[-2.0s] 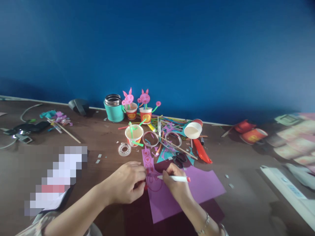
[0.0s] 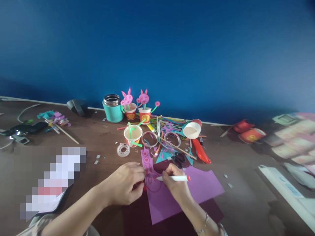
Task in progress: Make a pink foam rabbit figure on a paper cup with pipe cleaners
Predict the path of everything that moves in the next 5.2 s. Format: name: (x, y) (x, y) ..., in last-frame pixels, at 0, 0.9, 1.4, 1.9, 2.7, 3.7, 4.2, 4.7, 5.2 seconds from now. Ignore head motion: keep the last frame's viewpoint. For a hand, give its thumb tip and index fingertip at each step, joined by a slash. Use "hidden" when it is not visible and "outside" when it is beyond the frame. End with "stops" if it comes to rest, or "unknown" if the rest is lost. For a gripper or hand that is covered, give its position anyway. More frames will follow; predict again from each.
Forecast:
white marker with red end: (175, 178) (173, 178) (173, 178) (168, 181) (168, 182) (168, 182) (168, 182) (168, 181) (171, 179)
right hand: (163, 173)/(169, 179) (162, 173)/(168, 179) (163, 172)/(169, 179) (156, 175)/(163, 182) (156, 176)/(164, 183) (159, 176)/(165, 182) (158, 176)/(165, 182) (157, 175)/(164, 182) (158, 172)/(164, 180)

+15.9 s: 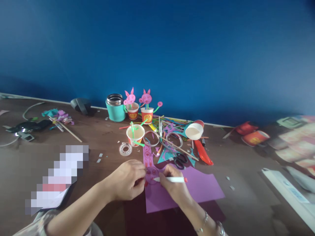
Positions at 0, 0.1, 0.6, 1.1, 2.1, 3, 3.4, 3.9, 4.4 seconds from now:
white marker with red end: (172, 180) (171, 180) (172, 180) (172, 179) (172, 179) (172, 168) stops
right hand: (160, 173)/(168, 181) (159, 173)/(168, 181) (161, 176)/(168, 182) (161, 174)/(168, 180) (160, 174)/(168, 181) (161, 163)/(167, 169) stops

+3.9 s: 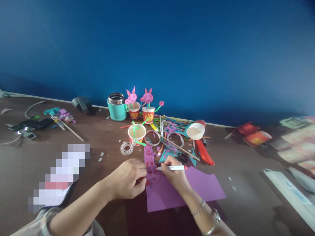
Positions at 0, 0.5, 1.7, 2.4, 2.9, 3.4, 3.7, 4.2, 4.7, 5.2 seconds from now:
white marker with red end: (173, 168) (174, 168) (170, 171) (168, 171) (167, 171) (166, 171) (175, 163) (193, 176) (203, 212) (194, 163)
red marker cap: (147, 183) (147, 183) (147, 183) (147, 183) (147, 183) (147, 183) (147, 180) (148, 159) (152, 170) (170, 147)
left hand: (144, 179)/(142, 185) (144, 179)/(142, 185) (144, 179)/(144, 185) (144, 179)/(142, 185) (144, 179)/(142, 185) (144, 179)/(142, 185) (144, 177)/(144, 183) (145, 161)/(149, 160) (148, 172)/(152, 173) (147, 162)/(151, 154)
right hand: (162, 164)/(168, 170) (163, 165)/(169, 170) (159, 167)/(165, 172) (157, 167)/(163, 172) (155, 167)/(162, 172) (154, 168)/(161, 172) (166, 156)/(168, 164) (172, 157)/(175, 163) (168, 168)/(170, 176) (172, 149)/(169, 148)

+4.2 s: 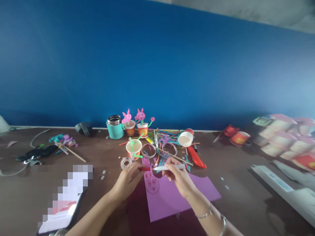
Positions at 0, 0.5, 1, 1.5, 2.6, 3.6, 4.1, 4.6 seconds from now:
white marker with red end: (170, 167) (170, 181) (174, 161) (173, 175) stops
pink-purple foam sheet: (176, 195) (176, 195) (176, 195) (173, 194) (189, 201) (170, 133) (166, 141) (171, 140)
black-handled scissors: (177, 166) (177, 166) (175, 165) (173, 165) (177, 164) (176, 177) (174, 172) (174, 176)
red marker cap: (146, 168) (150, 177) (163, 155) hidden hidden hidden hidden hidden
left hand: (143, 171)/(146, 170) (146, 180)/(150, 181) (145, 172)/(148, 164) (143, 176)/(145, 170) (168, 174)/(165, 175) (162, 155)/(156, 154) (160, 158)/(156, 157) (164, 159)/(161, 162)
right hand: (165, 163)/(168, 169) (161, 171)/(164, 179) (165, 157)/(163, 156) (179, 165)/(171, 160) (184, 170)/(178, 163) (178, 184)/(169, 175) (171, 172)/(166, 164) (167, 179)/(168, 171)

